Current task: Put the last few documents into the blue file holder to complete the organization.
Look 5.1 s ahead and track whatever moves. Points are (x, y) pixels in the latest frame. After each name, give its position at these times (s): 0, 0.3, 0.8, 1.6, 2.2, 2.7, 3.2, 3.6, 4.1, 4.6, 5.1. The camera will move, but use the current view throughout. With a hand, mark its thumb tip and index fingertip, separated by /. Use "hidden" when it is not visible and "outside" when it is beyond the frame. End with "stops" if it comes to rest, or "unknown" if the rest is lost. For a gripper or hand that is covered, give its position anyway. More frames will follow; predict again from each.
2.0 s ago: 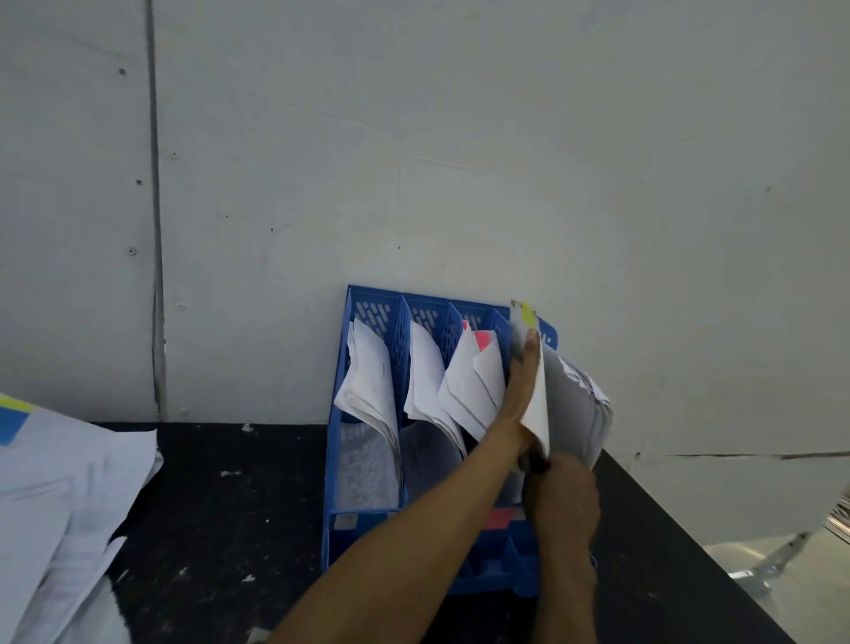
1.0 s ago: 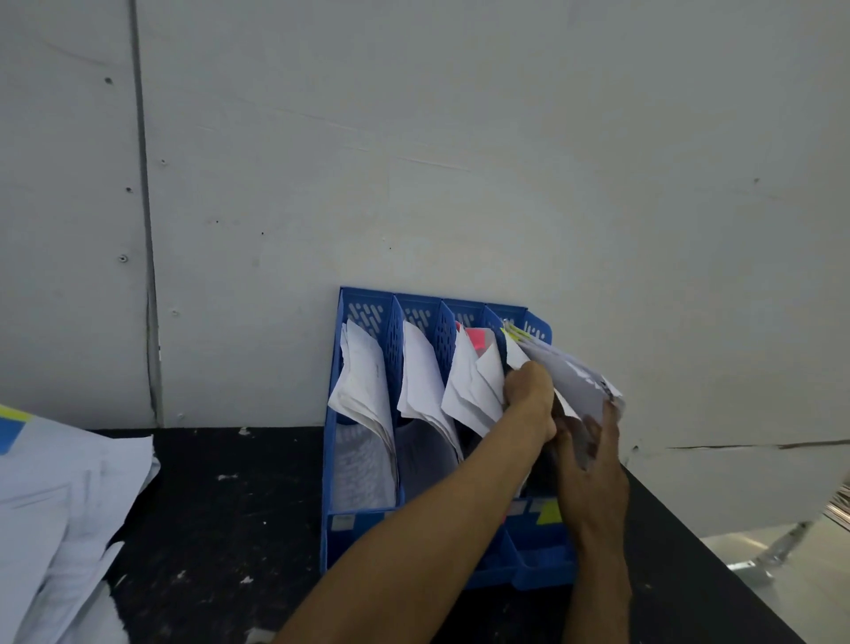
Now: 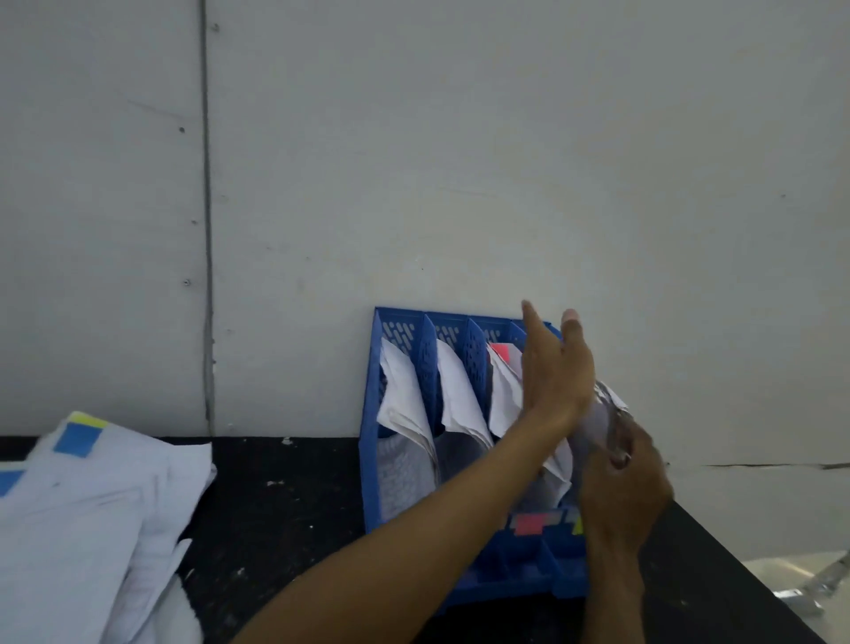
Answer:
printed sheet with yellow-green tab: (56, 578) (56, 578) outside outside (115, 530) (528, 409) (759, 359) (631, 377) (564, 380) (570, 417) (551, 433)
left hand: (568, 310)/(528, 297) (322, 353)/(342, 342) outside outside outside (450, 244)/(441, 217) (567, 357)/(582, 387) (542, 307)/(571, 342) (554, 305)/(578, 339) (567, 337)/(565, 349) (279, 359)/(300, 353)
right hand: (603, 434)/(620, 418) (464, 411)/(473, 393) outside/(79, 580) (14, 643)/(53, 615) (14, 534)/(187, 429) (583, 435)/(619, 478) (785, 398)/(799, 391) (667, 391)/(665, 405) (577, 437)/(572, 434) (584, 458)/(583, 468) (448, 408)/(454, 397)

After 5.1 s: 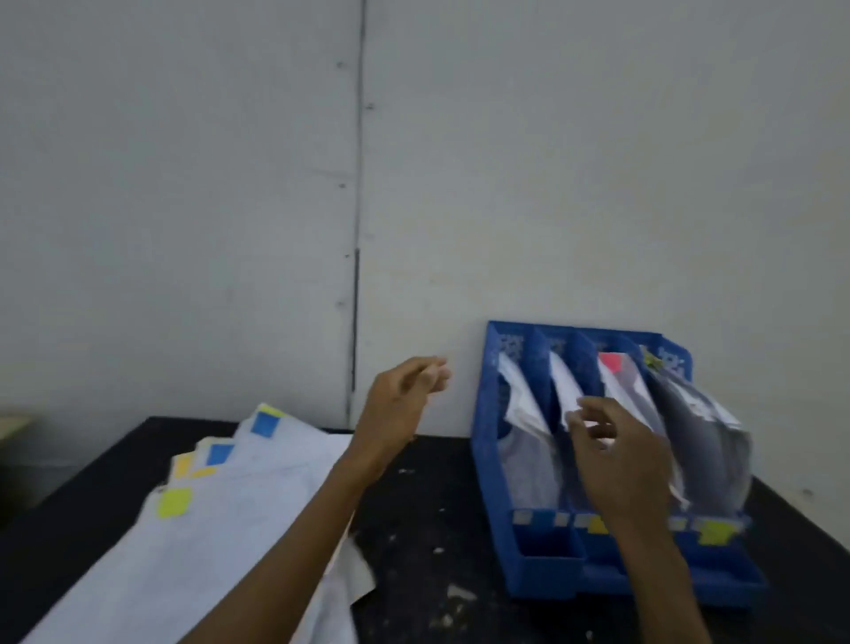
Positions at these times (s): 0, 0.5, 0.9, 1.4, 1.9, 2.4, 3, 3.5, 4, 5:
yellow-green-tabbed sheet with blue stamp: (199, 564) (194, 638) (185, 638) (235, 547) (648, 418) (778, 387) (680, 367) (710, 419) (601, 405) (601, 405)
pink-tabbed worksheet with pictures and table: hidden hidden hidden (174, 571) (174, 571) (174, 571) (174, 571) (174, 571) (174, 571) (242, 605)
left hand: (435, 368)/(448, 364) (136, 548)/(126, 522) (129, 552)/(120, 527) (191, 504)/(186, 483) (608, 382)/(583, 346) (772, 364)/(713, 369) (686, 370)/(663, 377) (711, 339)/(686, 346) (310, 420)/(313, 409) (120, 526)/(121, 501)
right hand: (574, 413)/(578, 403) (218, 572)/(273, 545) (238, 584)/(243, 580) (297, 497)/(299, 504) (744, 389)/(755, 394) (830, 396)/(842, 396) (682, 440)/(687, 434) (707, 480)/(712, 492) (502, 422)/(505, 418) (288, 553)/(289, 545)

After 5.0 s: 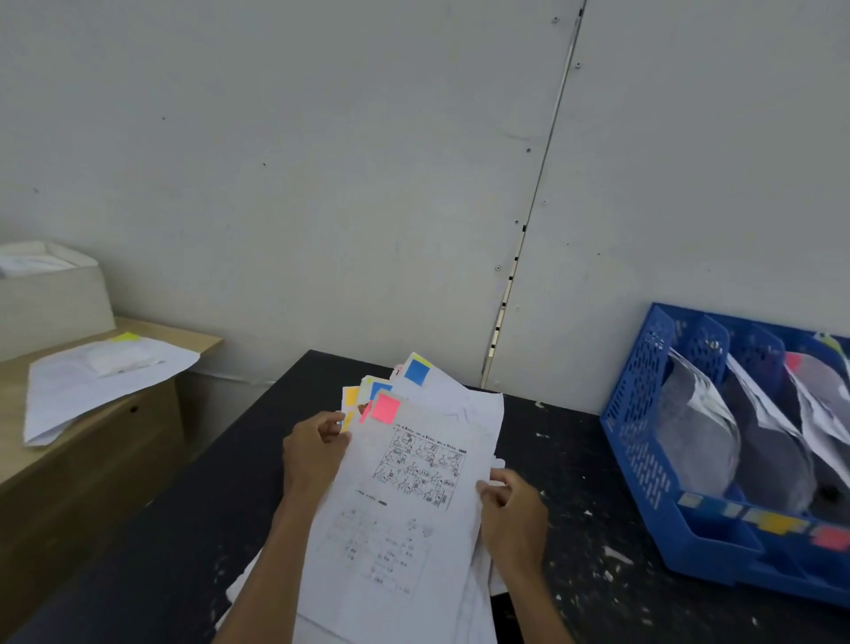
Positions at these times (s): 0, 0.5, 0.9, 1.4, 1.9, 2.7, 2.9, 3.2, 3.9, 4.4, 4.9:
pink-tabbed worksheet with pictures and table: (396, 518) (428, 503) (428, 492) hidden hidden outside (845, 407) (848, 415) outside stops
pink-tabbed worksheet with cartoon panels: hidden (359, 454) (359, 454) (359, 454) (359, 454) (359, 454) (359, 454) (359, 454) (359, 454) (388, 527) (404, 522)
left hand: (344, 434)/(340, 414) (341, 443)/(338, 422) (374, 433)/(369, 410) unknown
right hand: (481, 484)/(480, 477) (528, 473)/(527, 474) (504, 465)/(506, 466) unknown

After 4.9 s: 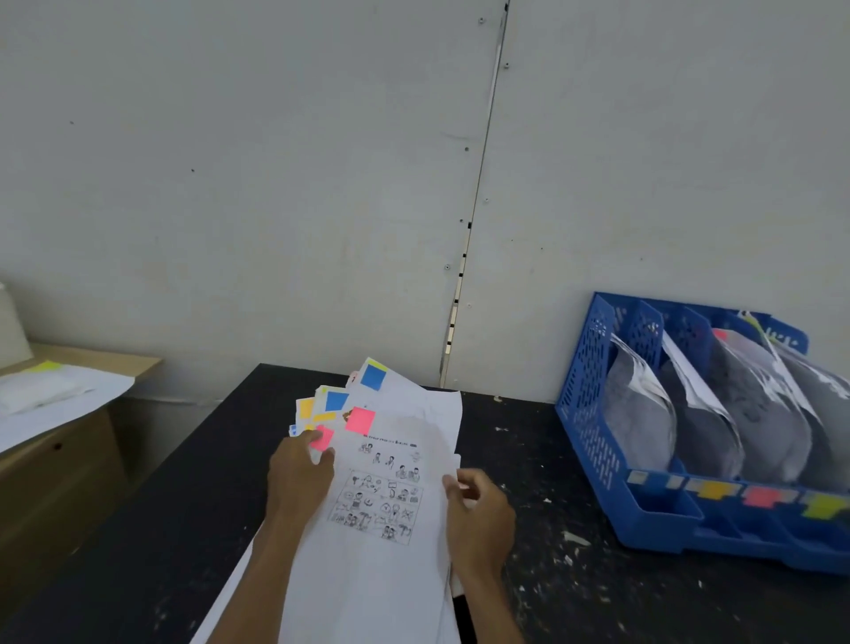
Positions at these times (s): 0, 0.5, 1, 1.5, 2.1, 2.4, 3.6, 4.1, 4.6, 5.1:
pink-tabbed worksheet with cartoon panels: (372, 531) (388, 501) (588, 419) (829, 351) (794, 410) (760, 407) (760, 407) (760, 407) hidden hidden
pink-tabbed sheet with text columns: (321, 440) (321, 440) (321, 440) (321, 440) (321, 440) (321, 440) (377, 540) (405, 496) outside (827, 370)
left hand: (329, 449)/(321, 434) (345, 437)/(344, 414) (502, 367)/(492, 338) (822, 360)/(838, 381) (837, 335)/(764, 336) (829, 328)/(805, 307) (316, 453)/(309, 431) (332, 444)/(328, 421) outside/(810, 317) (807, 335)/(768, 353)
right hand: (447, 476)/(450, 476) (473, 448)/(469, 453) (654, 406)/(662, 402) outside (746, 447)/(741, 456) (801, 394)/(810, 395) (442, 475)/(436, 481) (480, 445)/(463, 450) outside (832, 386)/outside

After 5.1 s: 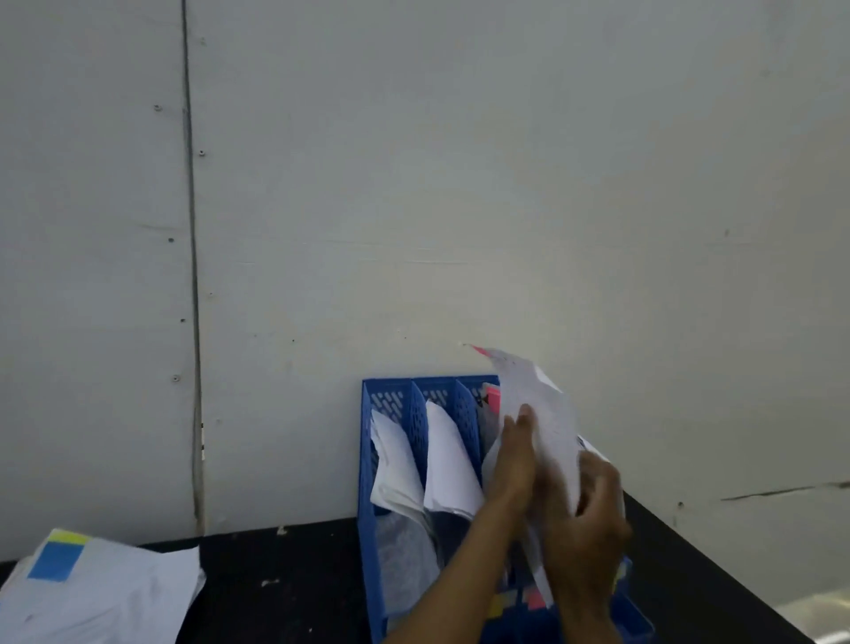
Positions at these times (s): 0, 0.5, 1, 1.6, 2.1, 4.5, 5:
pink-tabbed sheet with text columns: (547, 438) (541, 458) (508, 478) (508, 478) (508, 478) hidden hidden
pink-tabbed worksheet with wide illustration: outside outside outside outside outside (516, 445) (515, 463)
left hand: (527, 402)/(524, 419) (517, 388)/(482, 392) (367, 416)/(388, 391) outside outside unknown
right hand: (545, 459)/(574, 448) (515, 507)/(511, 507) (499, 475)/(516, 467) outside outside (546, 515)/(546, 499) (513, 521)/(522, 521)

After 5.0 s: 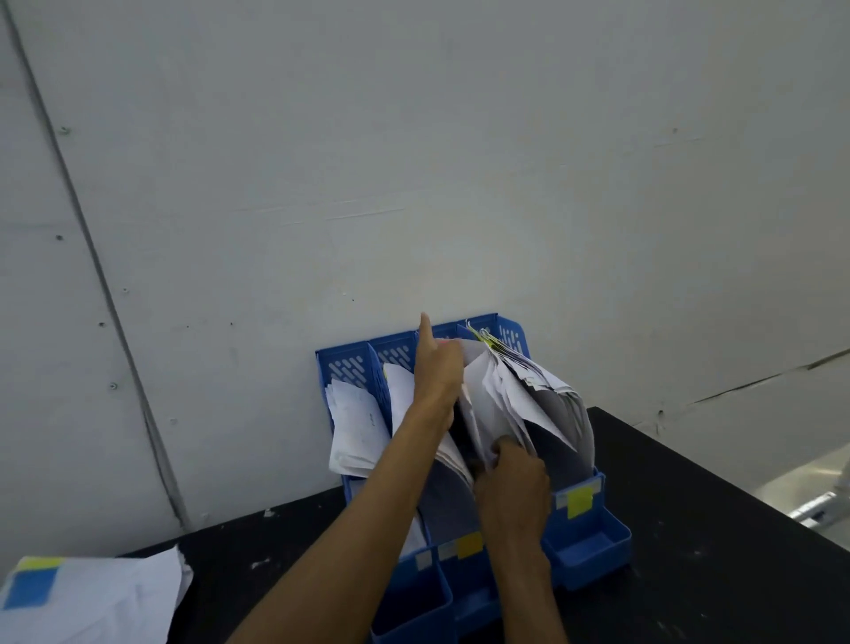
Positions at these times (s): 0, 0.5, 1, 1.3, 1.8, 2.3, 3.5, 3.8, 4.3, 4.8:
printed form with orange tab: outside outside outside outside outside outside (453, 404) (464, 381) (427, 393) (423, 427)
left hand: (458, 342)/(425, 311) (481, 345)/(461, 331) (339, 350)/(335, 319) outside outside outside (410, 320)/(414, 343) (422, 316)/(418, 317) (409, 320)/(410, 339) (387, 351)/(372, 326)
right hand: (479, 461)/(488, 460) (501, 448)/(506, 432) (475, 412)/(495, 396) (248, 530)/(254, 519) outside outside (478, 375)/(483, 374) (486, 369)/(498, 361) (442, 441)/(447, 457) (448, 471)/(455, 486)

